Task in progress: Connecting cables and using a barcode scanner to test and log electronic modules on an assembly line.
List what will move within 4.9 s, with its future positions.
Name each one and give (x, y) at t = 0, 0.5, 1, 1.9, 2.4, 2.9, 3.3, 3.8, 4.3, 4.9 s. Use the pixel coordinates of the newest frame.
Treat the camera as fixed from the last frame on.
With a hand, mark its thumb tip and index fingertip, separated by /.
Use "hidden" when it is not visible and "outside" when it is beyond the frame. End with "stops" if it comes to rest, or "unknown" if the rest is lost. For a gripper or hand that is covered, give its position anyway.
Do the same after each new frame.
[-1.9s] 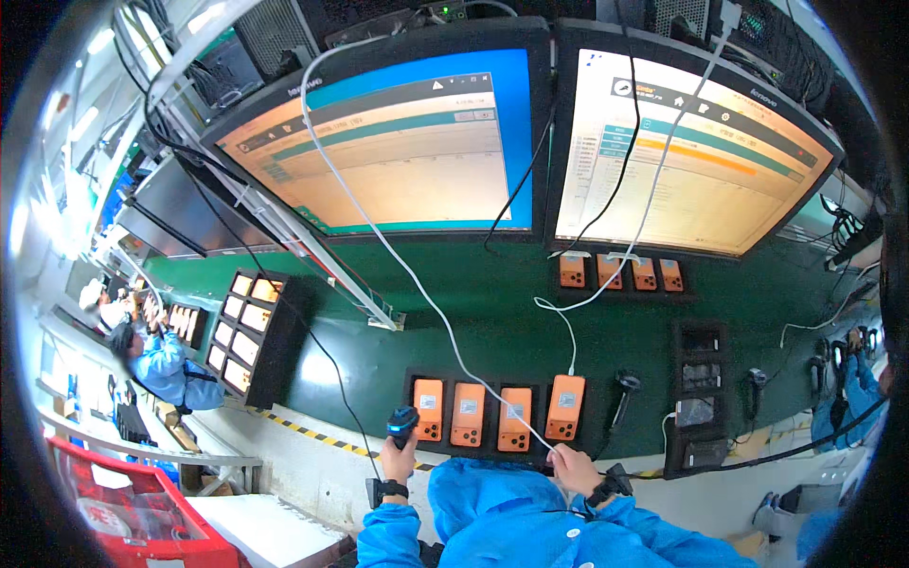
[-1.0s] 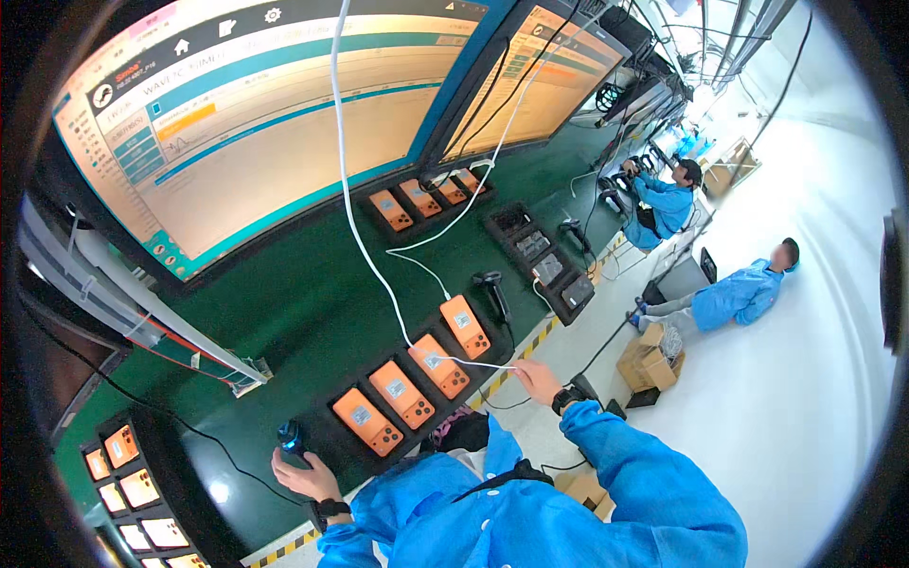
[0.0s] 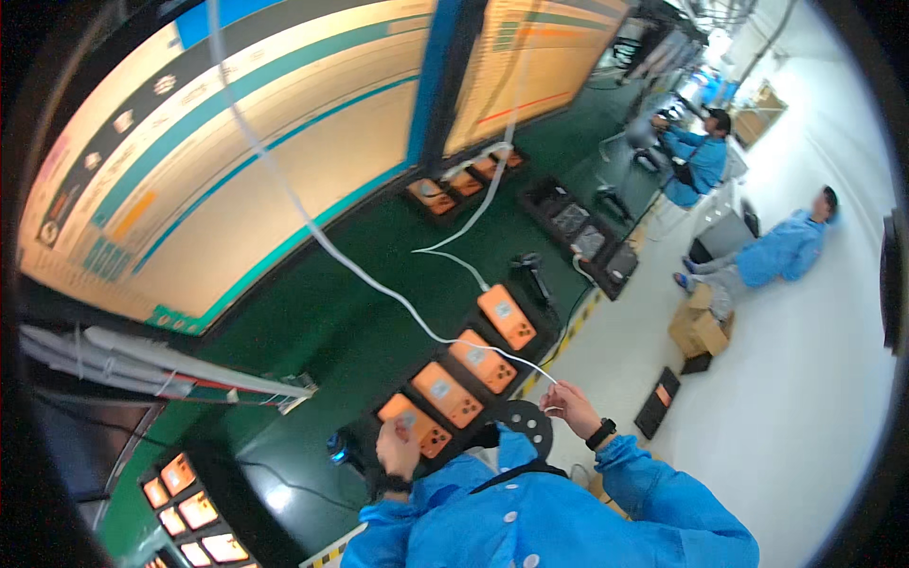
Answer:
black barcode scanner: (531, 274) (531, 274) (531, 274) (531, 274) (531, 274) (531, 274) (531, 274) (529, 269) (538, 289) (532, 322)
white USB cable: (311, 227) (287, 230) (234, 288) (233, 185) stops
white USB cable: (497, 177) (497, 177) (497, 177) (497, 177) (497, 177) (497, 177) (493, 153) (539, 152) (541, 131) (550, 133)
orange smartphone: (416, 426) (419, 428) (423, 438) (402, 416) (399, 412) (400, 419) stops
orange smartphone: (506, 315) (506, 315) (506, 315) (506, 315) (506, 315) (496, 316) (486, 318) (503, 321) stops
left hand: (409, 429)/(400, 423) (401, 419)/(385, 412) (417, 435)/(410, 425) (378, 400)/(371, 394) (399, 425)/(377, 410) (398, 431)/(376, 414) (399, 446)/(377, 421) (397, 448)/(373, 423) (393, 444)/(374, 422) (398, 441)/(377, 421)
right hand: (556, 385)/(550, 395) (436, 390)/(428, 390) (412, 418)/(411, 414) (484, 359)/(501, 333) (488, 361)/(516, 331) (480, 308)/(491, 286) (468, 300)/(473, 304) (522, 273)/(538, 274) (533, 285)/(536, 297) (527, 320)/(532, 328)

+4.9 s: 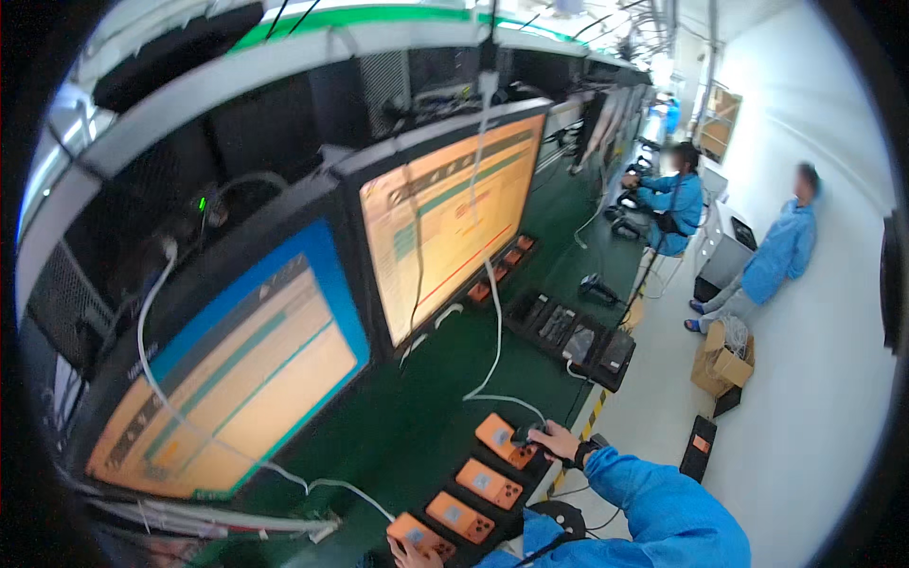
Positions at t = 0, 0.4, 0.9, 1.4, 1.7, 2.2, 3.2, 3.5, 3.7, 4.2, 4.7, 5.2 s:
black barcode scanner: (531, 437) (531, 442) (534, 432) (540, 423) (542, 405) (534, 400) stops
white USB cable: (493, 284) (484, 307) (490, 297) (489, 294) (517, 256) (446, 304) (470, 310) (481, 307) (485, 304) (516, 311) (485, 289) (467, 301)
orange smartphone: (504, 440) (504, 440) (504, 440) (504, 440) (504, 440) (503, 440) (514, 443) (518, 444) (519, 444) (533, 446) (514, 438) (507, 437)
right hand: (529, 433)/(538, 437) (531, 435)/(539, 440) (532, 426)/(536, 432) (539, 410)/(543, 420) (532, 398)/(543, 405) (484, 433)/(494, 413) (510, 411)/(510, 421) (513, 420)/(510, 423) (517, 423)/(514, 425) (544, 431)/(540, 432) (494, 412)/(493, 410) (526, 455)/(536, 429)

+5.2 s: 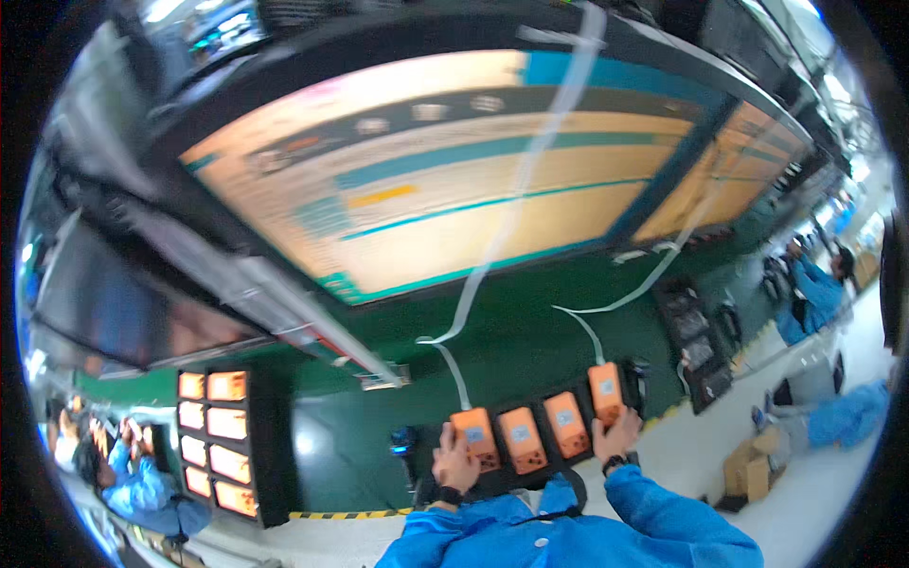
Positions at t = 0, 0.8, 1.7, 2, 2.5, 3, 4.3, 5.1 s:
left hand: (472, 460)/(465, 438) (482, 470)/(465, 464) (468, 473)/(454, 469) (467, 472)/(453, 468) (466, 473)/(446, 467) (462, 472)/(441, 466) (467, 481)/(445, 472) (466, 483)/(446, 471)
right hand: (602, 421)/(625, 404) (587, 395)/(611, 387) (591, 418)/(621, 408) stops

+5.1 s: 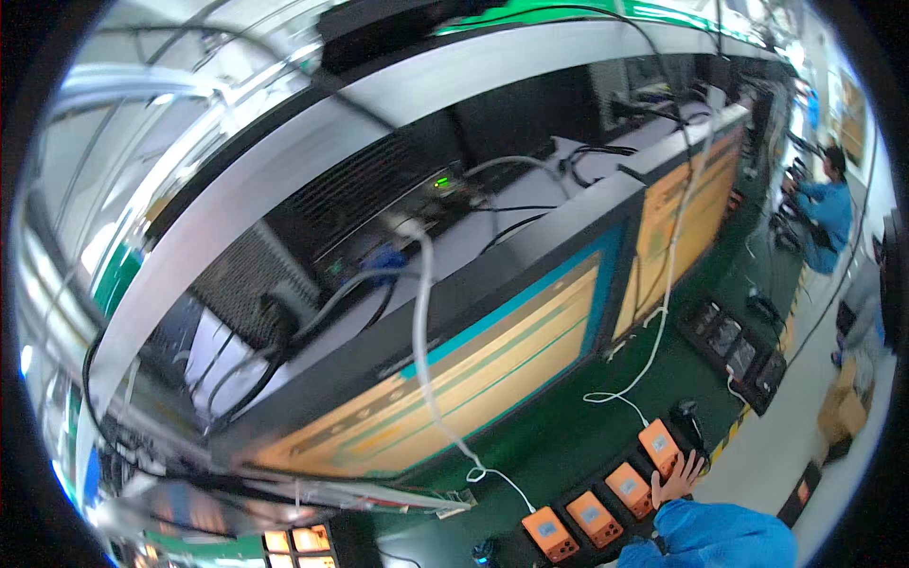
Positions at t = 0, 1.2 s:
left hand: (558, 567)/(537, 563) outside
right hand: (657, 477)/(683, 452) outside

